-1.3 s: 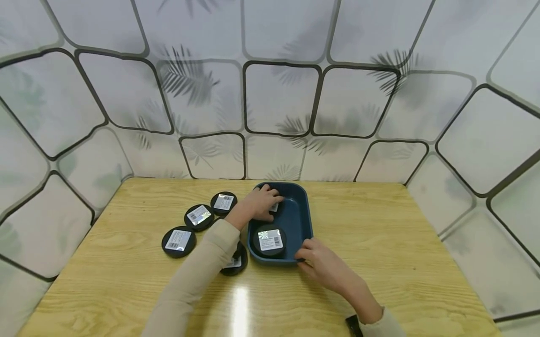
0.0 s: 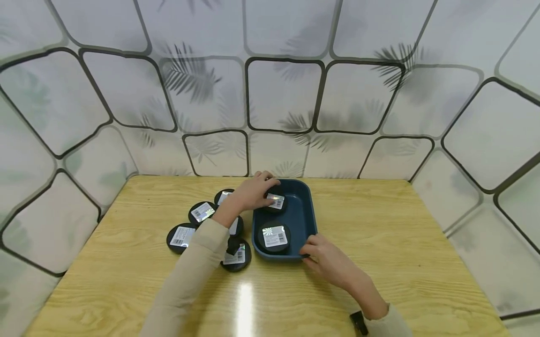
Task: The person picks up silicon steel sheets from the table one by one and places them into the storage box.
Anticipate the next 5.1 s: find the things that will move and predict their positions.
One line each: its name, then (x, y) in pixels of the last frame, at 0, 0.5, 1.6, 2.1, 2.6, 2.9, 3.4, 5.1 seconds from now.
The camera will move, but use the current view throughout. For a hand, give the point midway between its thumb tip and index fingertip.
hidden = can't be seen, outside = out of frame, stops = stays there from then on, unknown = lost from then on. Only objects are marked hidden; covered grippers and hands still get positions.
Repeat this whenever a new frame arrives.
left hand: (277, 193) (251, 189) (243, 231) (243, 238) (242, 243) (245, 247) (247, 250) (245, 259)

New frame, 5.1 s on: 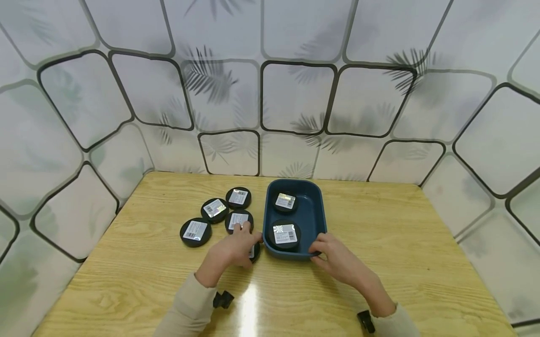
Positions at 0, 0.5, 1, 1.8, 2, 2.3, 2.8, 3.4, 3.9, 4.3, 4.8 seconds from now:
black round disc with white label: (247, 251) (247, 251) (247, 251) (243, 237) (242, 234) (242, 228) (249, 203) (270, 193) (279, 193) (284, 195) (285, 199)
left hand: (255, 254) (255, 255) (254, 252) (252, 240) (251, 237) (252, 230) (258, 200) (279, 188) (291, 191) (295, 196) (297, 201)

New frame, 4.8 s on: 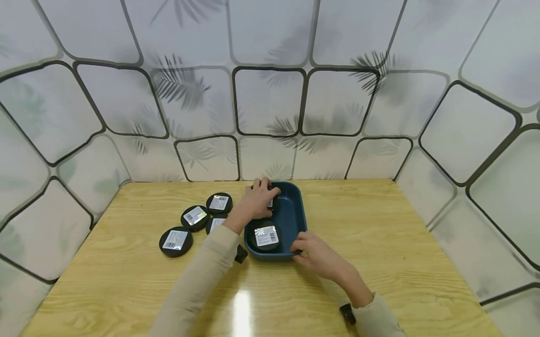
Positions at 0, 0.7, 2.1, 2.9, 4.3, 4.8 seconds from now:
left hand: (277, 202) (275, 204) (276, 204) (268, 197) (235, 213) (223, 212)

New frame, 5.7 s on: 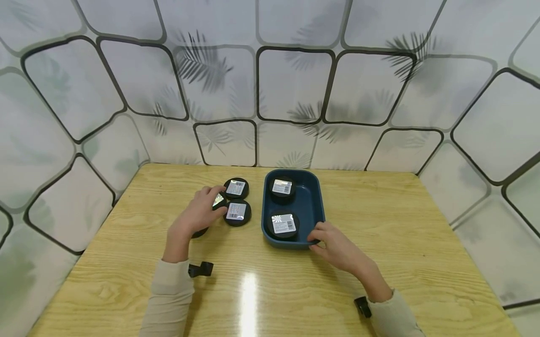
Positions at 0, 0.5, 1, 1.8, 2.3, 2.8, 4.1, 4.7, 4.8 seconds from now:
black round disc with white label: (194, 224) (194, 224) (195, 222) (193, 219) (191, 211) (200, 206) (249, 201) (268, 187) (270, 184)
left hand: (226, 198) (213, 204) (205, 215) (198, 215) (197, 207) (205, 201) (255, 197) (273, 184) (276, 181)

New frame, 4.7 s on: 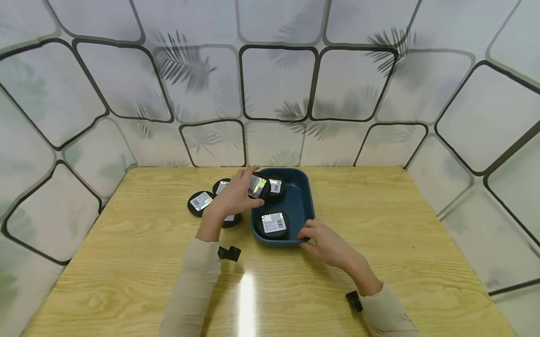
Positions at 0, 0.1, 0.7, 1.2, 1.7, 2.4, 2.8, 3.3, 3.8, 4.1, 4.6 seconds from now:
black round disc with white label: (256, 186) (259, 183) (268, 177) (272, 180) stops
left hand: (261, 183) (264, 180) (272, 175) (277, 177) (277, 177) (276, 178) (276, 179) (275, 179) (269, 180) (260, 180) (244, 185)

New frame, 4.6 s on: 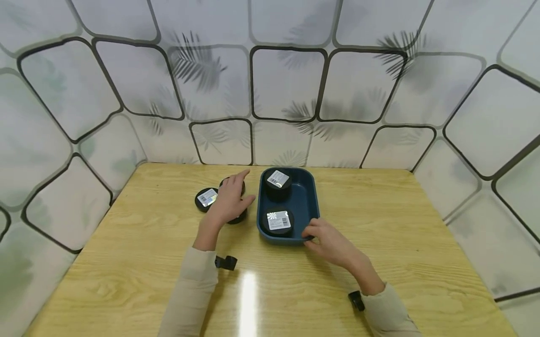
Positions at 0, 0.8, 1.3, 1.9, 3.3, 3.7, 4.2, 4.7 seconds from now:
left hand: (251, 182) (231, 183) (227, 184) (227, 186) (229, 191) (229, 192) unknown

